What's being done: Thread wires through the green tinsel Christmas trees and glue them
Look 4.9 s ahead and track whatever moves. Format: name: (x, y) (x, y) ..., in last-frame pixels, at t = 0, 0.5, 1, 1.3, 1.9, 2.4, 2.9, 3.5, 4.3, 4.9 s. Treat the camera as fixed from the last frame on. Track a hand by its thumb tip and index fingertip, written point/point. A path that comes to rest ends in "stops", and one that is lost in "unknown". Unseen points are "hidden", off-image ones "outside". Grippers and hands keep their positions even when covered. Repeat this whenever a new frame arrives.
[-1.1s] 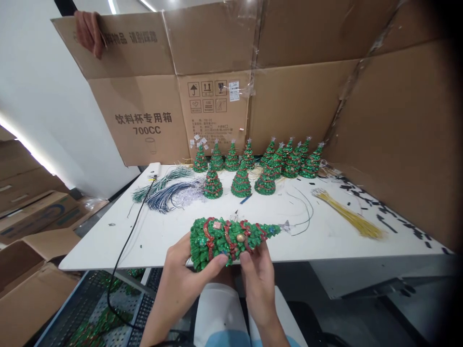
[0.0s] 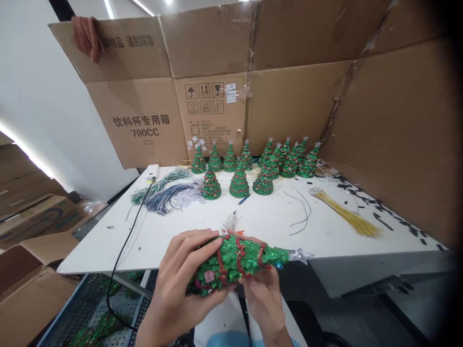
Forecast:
green tinsel Christmas tree with red garland: (233, 261) (230, 244) (222, 256) (203, 244) (167, 235) (167, 233) (172, 234) (199, 246) (219, 256) (219, 256)
thin green and white wire: (304, 209) (304, 209) (304, 209) (304, 209) (304, 209) (298, 205) (302, 204) (234, 233) (258, 228) (275, 239)
left hand: (226, 275)/(224, 244) (219, 257)/(223, 240) (224, 275)/(210, 226) (210, 255)/(198, 229) (154, 237)/(167, 217) (156, 238)/(165, 218) (162, 237)/(169, 218) (177, 240)/(198, 228) (203, 241)/(216, 237) (203, 237)/(219, 233)
right hand: (248, 269)/(243, 238) (232, 262)/(227, 234) (241, 263)/(231, 235) (221, 258)/(218, 234) (296, 202)/(301, 199) (295, 195)/(300, 191) (321, 173)/(323, 177) (280, 199)/(280, 200) (248, 235)/(240, 225) (267, 230)/(259, 232)

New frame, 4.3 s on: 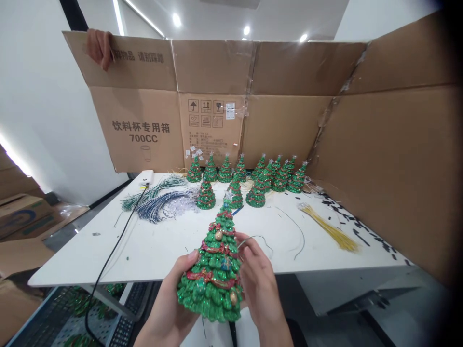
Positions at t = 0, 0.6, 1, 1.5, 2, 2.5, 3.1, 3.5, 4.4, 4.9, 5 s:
green tinsel Christmas tree with red garland: (216, 266) (216, 266) (212, 259) (206, 255) (206, 253) (202, 249) (204, 252) (203, 248) (204, 251) stops
thin green and white wire: (259, 237) (273, 247) (277, 249) (277, 252) (276, 253) (271, 257) (270, 258) (275, 259) (274, 257) (268, 256) (268, 256)
left hand: (201, 250)/(214, 247) (202, 246)/(216, 243) (198, 244)/(211, 242) (192, 240)/(210, 238) (196, 241)/(210, 239) (189, 240)/(205, 239) (193, 240)/(206, 236) stops
right hand: (244, 245)/(236, 236) (262, 241)/(254, 243) (268, 243)/(260, 246) (257, 248)/(254, 248) (266, 248)/(266, 248) (252, 252)/(256, 254) (241, 255)/(244, 253) (246, 250)/(247, 251) (244, 250)/(246, 249) (239, 252)/(241, 251) (237, 253)/(238, 251)

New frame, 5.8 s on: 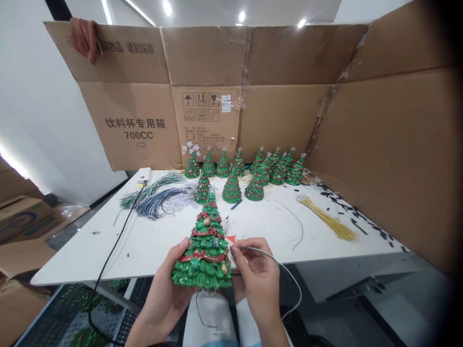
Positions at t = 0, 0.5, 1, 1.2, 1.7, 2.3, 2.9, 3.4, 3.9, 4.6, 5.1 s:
green tinsel Christmas tree with red garland: (206, 249) (205, 247) (207, 248) (207, 248) (206, 248) (210, 250) (214, 252) (218, 258) (217, 256) stops
thin green and white wire: (285, 268) (280, 268) (281, 268) (281, 268) (281, 267) (278, 266) (288, 264) (288, 267) (287, 271) (309, 281) (284, 289)
left hand: (193, 239)/(202, 235) (192, 237)/(204, 234) (194, 238)/(206, 234) (195, 238)/(206, 233) (194, 237)/(207, 233) (198, 241)/(206, 235) (214, 258)/(201, 240) (222, 264)/(211, 240) (220, 261)/(212, 242) (212, 268)/(206, 236) (212, 267)/(207, 235)
right hand: (234, 246)/(238, 247) (234, 245)/(238, 245) (234, 245)/(238, 244) (234, 244)/(238, 244) (235, 243)/(239, 244) (234, 244)/(239, 244) (248, 242)/(255, 243) (249, 244)/(256, 249) (246, 246)/(254, 251) (266, 244)/(279, 251) (254, 241)/(256, 243)

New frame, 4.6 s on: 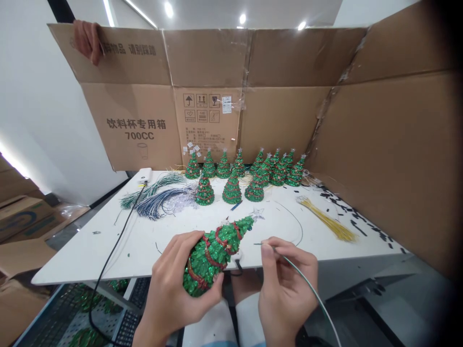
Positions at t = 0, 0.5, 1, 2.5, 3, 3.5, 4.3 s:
thin green and white wire: (307, 281) (283, 289) (276, 295) (268, 290) (275, 290) (285, 292) (268, 297)
right hand: (266, 244)/(278, 251) (253, 241)/(256, 244) (250, 244)/(254, 245) (246, 242)/(244, 244) (250, 243)/(251, 246) (253, 246)/(258, 251) (250, 250)/(243, 254)

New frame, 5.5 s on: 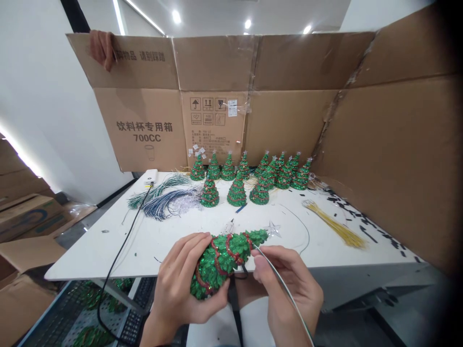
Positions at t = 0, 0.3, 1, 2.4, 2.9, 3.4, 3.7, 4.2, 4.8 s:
green tinsel Christmas tree with red garland: (224, 257) (227, 259) (230, 262) (232, 262) (231, 262) (229, 261) (232, 260) (234, 255) (239, 257)
thin green and white wire: (288, 291) (291, 295) (301, 296) (306, 293) (307, 291) (306, 284) (307, 274) (294, 280) (304, 278)
left hand: (218, 271)/(215, 238) (218, 273)/(217, 240) (221, 277)/(222, 242) (225, 278)/(224, 243) (224, 279)/(224, 243) (223, 277)/(223, 242) (224, 277)/(223, 241) (230, 269)/(214, 232) (231, 279)/(213, 227)
right hand: (257, 254)/(260, 251) (258, 254)/(262, 259) (262, 253)/(268, 265) (270, 255)/(273, 258) (271, 254)/(274, 258) (267, 252)/(271, 254) (272, 249)/(279, 251) (267, 245)/(260, 246) (275, 244)/(264, 247)

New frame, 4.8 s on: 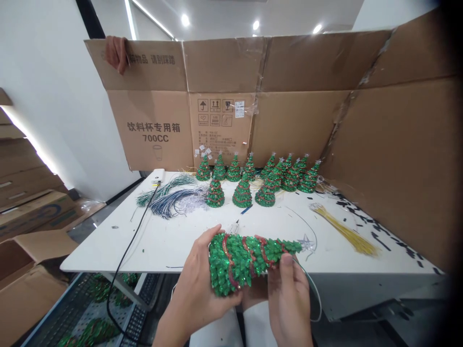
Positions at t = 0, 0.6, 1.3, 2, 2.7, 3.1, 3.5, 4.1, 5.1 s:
green tinsel Christmas tree with red garland: (246, 258) (231, 253) (235, 256) (235, 255) (233, 255) (237, 257) (236, 255) (239, 258) (234, 255)
thin green and white wire: (313, 283) (314, 282) (317, 284) (319, 285) (314, 284) (319, 282) (319, 284) (322, 288) (318, 292)
left hand: (237, 281)/(221, 228) (219, 267)/(211, 236) (218, 268)/(218, 241) (220, 268)/(219, 239) (219, 268)/(218, 240) (221, 270)/(221, 241) (220, 269)/(219, 240) (224, 271)/(221, 240) (223, 273)/(214, 237)
right hand: (283, 248)/(272, 250) (286, 257)/(285, 259) (285, 253)/(286, 254) (281, 251)/(280, 253) (280, 249)/(280, 251) (285, 252)/(284, 256) (280, 252)/(279, 256) (285, 254)/(286, 257) (278, 256)/(279, 258)

